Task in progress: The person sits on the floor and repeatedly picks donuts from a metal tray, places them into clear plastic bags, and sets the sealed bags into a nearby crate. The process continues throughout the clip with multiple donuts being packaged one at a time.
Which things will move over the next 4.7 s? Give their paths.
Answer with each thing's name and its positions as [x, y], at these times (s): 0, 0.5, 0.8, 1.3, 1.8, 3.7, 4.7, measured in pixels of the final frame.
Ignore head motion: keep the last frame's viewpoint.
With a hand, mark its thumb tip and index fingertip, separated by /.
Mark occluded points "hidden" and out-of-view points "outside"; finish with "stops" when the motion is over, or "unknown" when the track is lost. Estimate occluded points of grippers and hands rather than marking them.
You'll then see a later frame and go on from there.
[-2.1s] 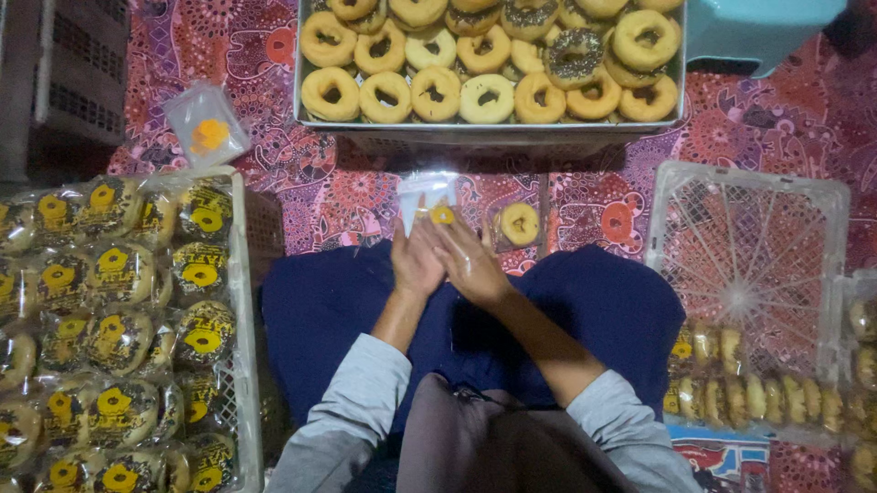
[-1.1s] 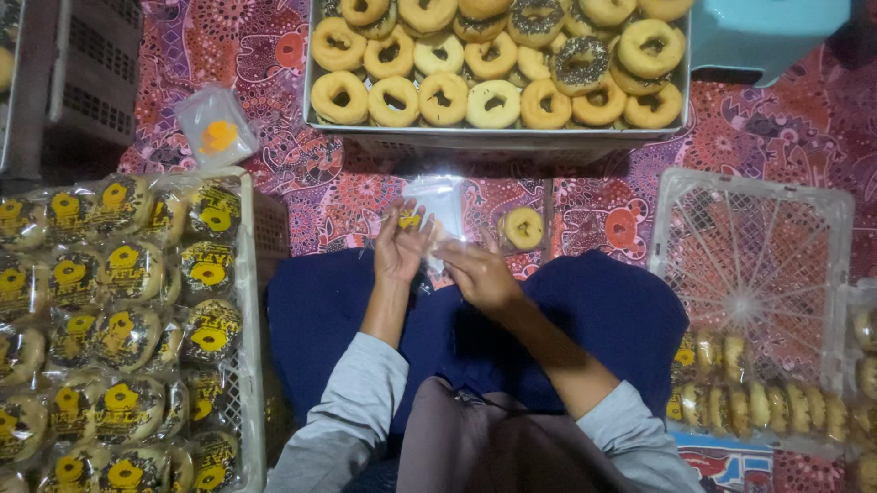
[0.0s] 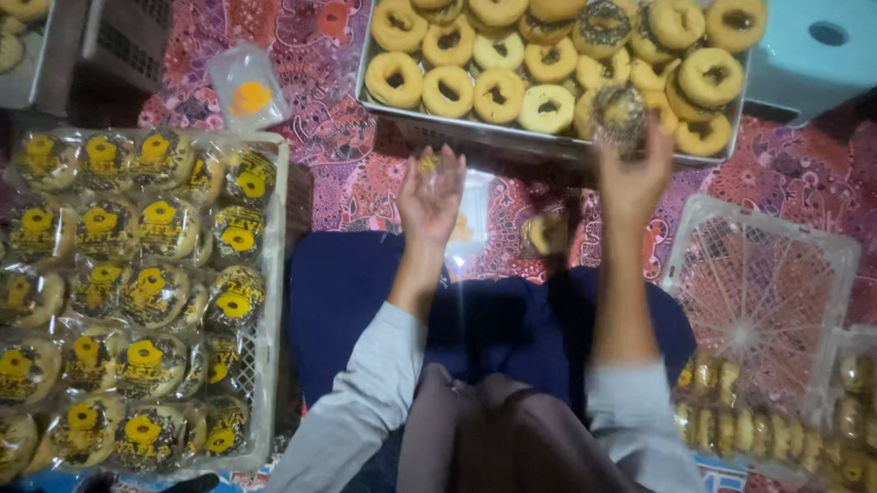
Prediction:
bagged yellow donut: [545, 233] [545, 233] [545, 233] [545, 233] [545, 233] [509, 226] hidden
clear bag with yellow logo: [434, 175] [433, 208] [362, 306] [333, 358] [354, 338] [513, 221] hidden
chocolate sprinkle donut: [619, 116] [436, 212] [357, 314] [330, 364] [352, 341] [516, 220] hidden
left hand: [411, 159]/[425, 151] [459, 268]/[410, 213] [343, 300]/[350, 287] [319, 337]/[320, 327] [308, 315]/[338, 305] [516, 221]/[511, 208] [471, 222]/[478, 209]
right hand: [596, 132]/[650, 98] [437, 231]/[456, 185] [372, 305]/[377, 292] [323, 334]/[302, 310] [376, 314]/[362, 315] [516, 222]/[526, 211] [494, 214]/[504, 195]

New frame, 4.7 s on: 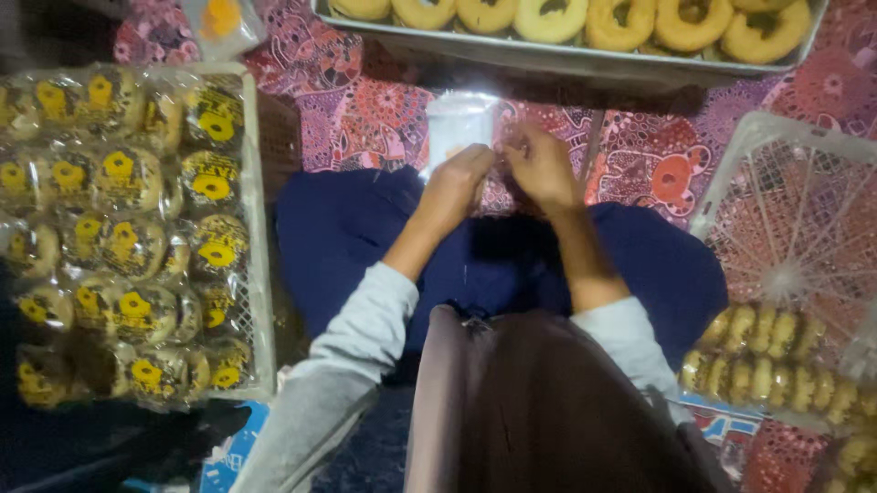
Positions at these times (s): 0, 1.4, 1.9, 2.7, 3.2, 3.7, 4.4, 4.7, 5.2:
clear bag with yellow logo: [491, 153] [564, 31] [470, 72] [493, 100] [494, 104] [492, 100] [483, 132] [483, 134] [496, 152]
chocolate sprinkle donut: hidden [613, 76] [503, 125] [536, 157] [542, 177] [515, 168] [536, 225] [544, 228] [501, 152]
left hand: [479, 167]/[486, 152] [497, 6]/outside [479, 115]/[493, 72] [498, 102]/[512, 83] [456, 101]/[476, 106] [470, 117]/[472, 142] [458, 95]/[478, 92] [460, 95]/[480, 91] [503, 204]/[454, 150]
right hand: [509, 154]/[522, 128] [599, 112]/[655, 59] [503, 155]/[531, 103] [527, 183]/[564, 146] [537, 205]/[568, 161] [523, 196]/[543, 161] [529, 240]/[550, 178] [532, 237]/[554, 173] [501, 185]/[525, 147]

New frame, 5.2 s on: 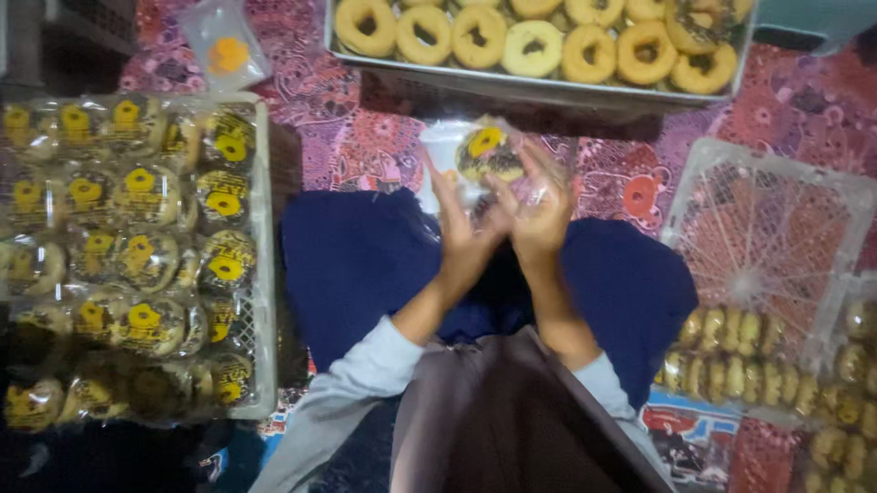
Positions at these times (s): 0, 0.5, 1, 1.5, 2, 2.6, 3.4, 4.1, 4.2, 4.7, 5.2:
clear bag with yellow logo: [486, 155] [365, 279] [379, 274] [336, 296] [409, 313] [355, 257] [407, 244] [536, 203] stops
chocolate sprinkle donut: [491, 155] [364, 291] [380, 280] [340, 303] [406, 325] [352, 258] [408, 246] [536, 203] stops
clear bag with yellow logo: hidden hidden hidden hidden hidden hidden hidden [476, 179] [469, 175] [517, 117] [514, 82]
chocolate sprinkle donut: [702, 19] hidden hidden hidden hidden hidden hidden hidden hidden hidden [699, 47]
left hand: [494, 198]/[449, 154] [338, 264]/[345, 259] [345, 273]/[347, 259] [304, 282]/[302, 269] [368, 286]/[368, 275] [328, 285]/[331, 290] [389, 264]/[387, 273] [460, 185]/[468, 177] [463, 178]/[456, 156] [493, 143]/[485, 109] [472, 57]/[501, 56]
right hand: [491, 185]/[512, 151] [359, 277]/[361, 269] [385, 237]/[375, 224] [380, 274]/[370, 273] [456, 260]/[438, 266] [397, 256]/[401, 264] [471, 218]/[481, 198] [492, 167]/[508, 148] [474, 165]/[483, 147] [502, 158]/[504, 143] [657, 58]/[707, 33]

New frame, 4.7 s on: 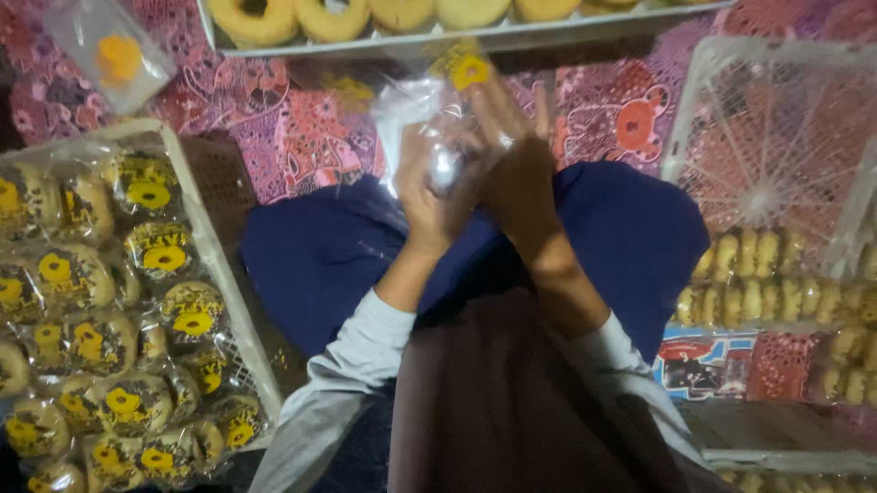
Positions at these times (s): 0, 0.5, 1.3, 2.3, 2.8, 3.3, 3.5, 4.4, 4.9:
clear bag with yellow logo: [463, 96] [451, 33] [378, 206] [313, 298] [340, 296] [357, 286] [436, 194] [477, 168] [499, 153]
chocolate sprinkle donut: hidden outside [377, 204] [316, 303] [342, 300] [357, 285] [436, 194] [477, 168] [499, 153]
clear bag with yellow logo: hidden hidden hidden hidden hidden hidden hidden [410, 184] [472, 185]
left hand: [439, 140]/[418, 101] [385, 13]/outside [431, 277]/[412, 232] [278, 316]/[275, 299] [293, 294]/[298, 287] [337, 322]/[338, 328] [401, 219]/[389, 209] [403, 157]/[396, 145] [468, 159]/[475, 140]
right hand: [455, 148]/[454, 127] outside [415, 253]/[398, 201] [337, 302]/[320, 265] [335, 271]/[324, 270] [379, 280]/[387, 273] [453, 192]/[450, 181] [432, 160]/[433, 152] [504, 162]/[505, 121]

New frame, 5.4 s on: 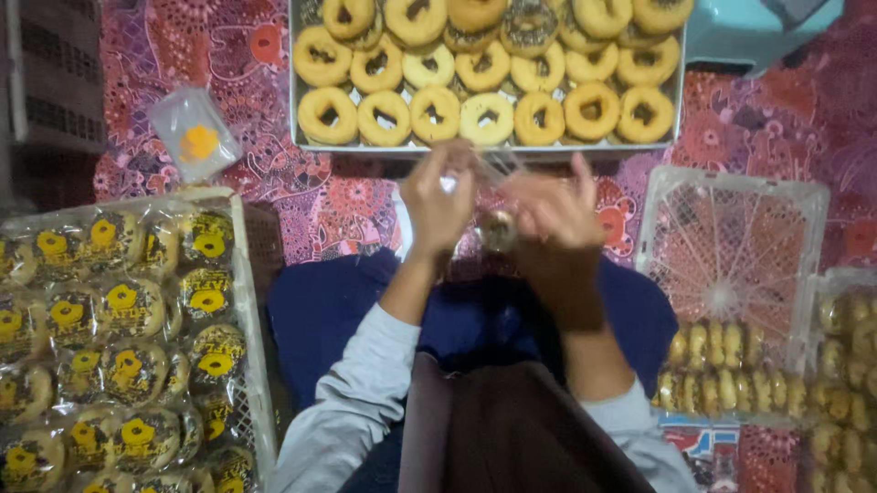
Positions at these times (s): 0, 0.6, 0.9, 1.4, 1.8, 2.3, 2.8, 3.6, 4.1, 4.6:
clear bag with yellow logo: [482, 167] [413, 87] [392, 85] [420, 127] [357, 299] [314, 350] [335, 326] [425, 284] [484, 227] [853, 344]
chocolate sprinkle donut: [529, 27] [505, 22] [509, 59] [415, 130] [335, 313] [289, 371] [318, 338] [419, 285] [487, 225] [850, 339]
left hand: [473, 159]/[475, 148] [381, 67]/[388, 66] [350, 71]/[375, 61] [419, 150]/[408, 115] [337, 306]/[340, 293] [306, 332]/[312, 320] [287, 341]/[285, 324] [397, 305]/[391, 306] [478, 226]/[479, 224] [461, 237]/[455, 233]
right hand: [513, 177]/[503, 164] [495, 51]/[532, 9] [487, 107]/[521, 58] [432, 158]/[442, 103] [356, 308]/[355, 281] [303, 347]/[287, 329] [349, 335]/[341, 311] [436, 277]/[440, 266] [487, 238]/[499, 226] [747, 323]/[784, 323]

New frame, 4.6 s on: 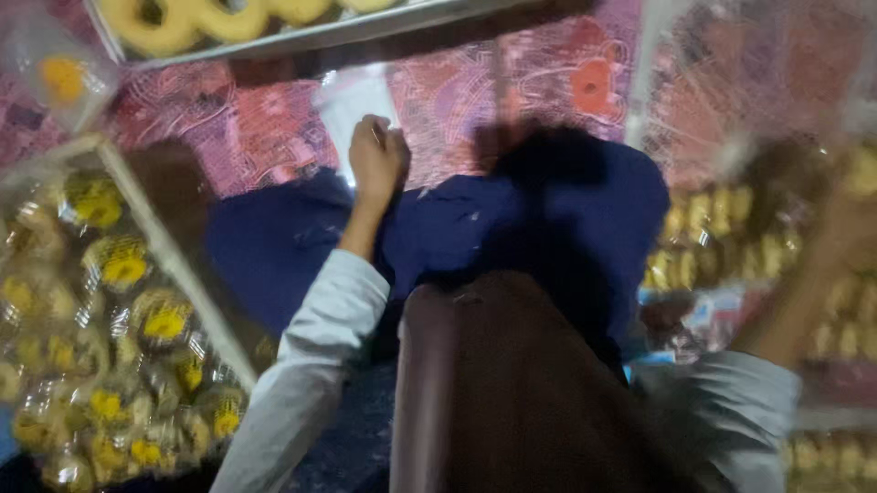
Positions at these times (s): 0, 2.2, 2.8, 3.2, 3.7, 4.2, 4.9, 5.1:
clear bag with yellow logo: hidden [169, 67] [232, 114] [269, 153] [249, 250] [280, 331] [321, 325] [323, 317]
chocolate sprinkle donut: hidden outside [249, 151] [277, 152] [246, 246] [285, 337] [322, 329] [325, 320]
left hand: [395, 132]/[387, 128] [87, 71]/[117, 31] [106, 121]/[125, 36] [322, 209]/[223, 196] [298, 280]/[288, 268] [251, 308]/[256, 292] [237, 323]/[263, 294] [274, 313]/[273, 301]
right hand: [741, 164]/[783, 156] outside [294, 196]/[283, 137] [328, 182]/[303, 113] [309, 245]/[293, 211] [269, 340]/[248, 331] [310, 286]/[294, 279] [299, 282]/[297, 280]

